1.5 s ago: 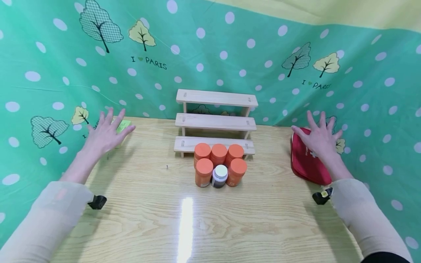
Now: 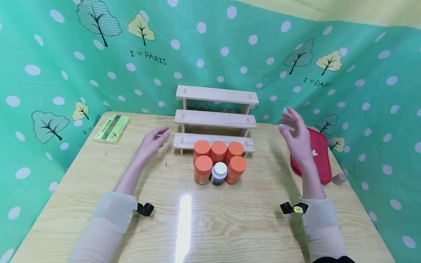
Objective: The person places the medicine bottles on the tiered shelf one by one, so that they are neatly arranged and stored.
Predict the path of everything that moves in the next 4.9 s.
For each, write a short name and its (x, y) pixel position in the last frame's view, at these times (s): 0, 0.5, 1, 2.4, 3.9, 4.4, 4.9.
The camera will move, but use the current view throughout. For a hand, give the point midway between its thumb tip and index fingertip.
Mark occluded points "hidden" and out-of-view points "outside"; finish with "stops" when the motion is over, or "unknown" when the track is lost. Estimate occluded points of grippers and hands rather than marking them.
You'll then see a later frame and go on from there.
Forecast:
orange medicine bottle: (236, 169) (236, 169) (236, 169) (236, 169) (244, 165) (255, 155) (262, 136)
left hand: (164, 129) (172, 135) stops
right hand: (284, 115) (263, 133) (249, 152) (236, 166) (248, 159) (259, 148) (267, 127)

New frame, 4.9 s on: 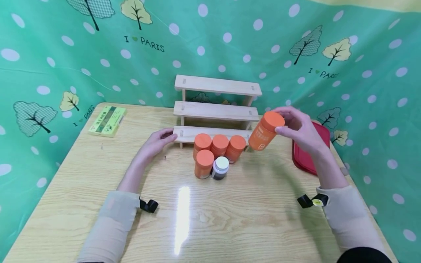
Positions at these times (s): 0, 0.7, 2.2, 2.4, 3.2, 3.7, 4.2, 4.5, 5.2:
orange medicine bottle: (266, 131) (257, 85) (214, 56) (211, 58) (208, 67) (208, 67) (207, 67) stops
right hand: (273, 121) (265, 70) (217, 39) (212, 41) (207, 51) (207, 52) (206, 52) (203, 52) (212, 52)

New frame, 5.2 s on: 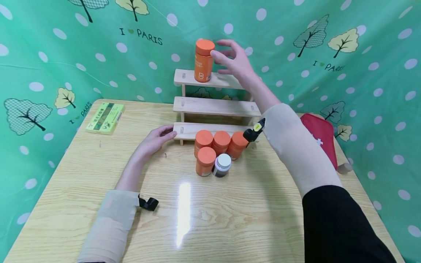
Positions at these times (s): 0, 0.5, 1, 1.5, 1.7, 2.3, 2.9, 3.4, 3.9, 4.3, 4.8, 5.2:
orange medicine bottle: (237, 145) (237, 145) (237, 145) (237, 145) (237, 145) (237, 145) (237, 144) (237, 144) (239, 142) (242, 137) (245, 128) (242, 113)
right hand: (213, 44) (242, 57) (253, 98) (251, 116) (250, 118) (242, 134) (239, 139) (237, 140) (241, 136) (245, 128) (248, 118) (246, 103)

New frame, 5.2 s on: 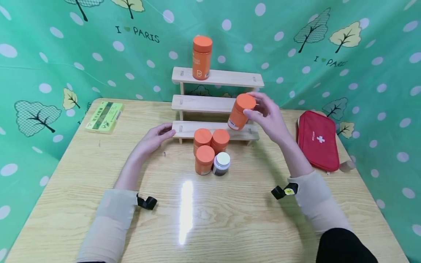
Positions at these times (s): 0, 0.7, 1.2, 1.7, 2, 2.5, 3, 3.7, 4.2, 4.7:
orange medicine bottle: (241, 112) (239, 72) (234, 59) (230, 58) (228, 61) stops
right hand: (244, 102) (241, 57) (237, 41) (231, 40) (229, 43) (227, 43) (227, 43) (249, 62) (248, 98) (245, 124)

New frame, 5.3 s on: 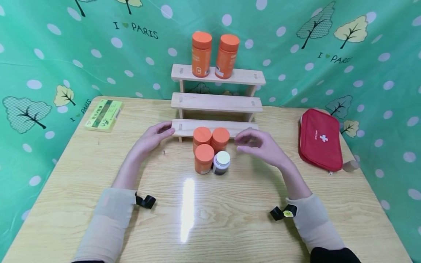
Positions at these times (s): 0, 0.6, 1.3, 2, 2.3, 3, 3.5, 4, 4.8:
white medicine bottle with purple label: (221, 163) (221, 163) (221, 162) (225, 160) (232, 151) (246, 122) (250, 94) (255, 72) (251, 61)
right hand: (235, 144) (225, 157) (220, 161) (225, 156) (232, 148) (249, 114) (252, 84) (257, 59) (253, 47)

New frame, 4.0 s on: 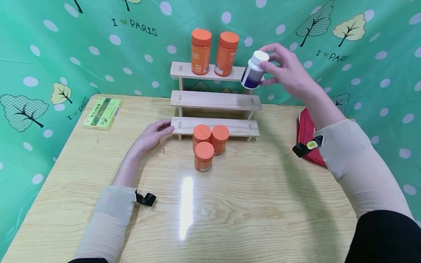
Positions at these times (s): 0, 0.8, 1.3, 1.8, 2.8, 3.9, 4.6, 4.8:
white medicine bottle with purple label: (255, 70) (250, 59) (247, 61) stops
right hand: (257, 56) (253, 44) (248, 46) (248, 47) (264, 60) (231, 112) (218, 132) (217, 134)

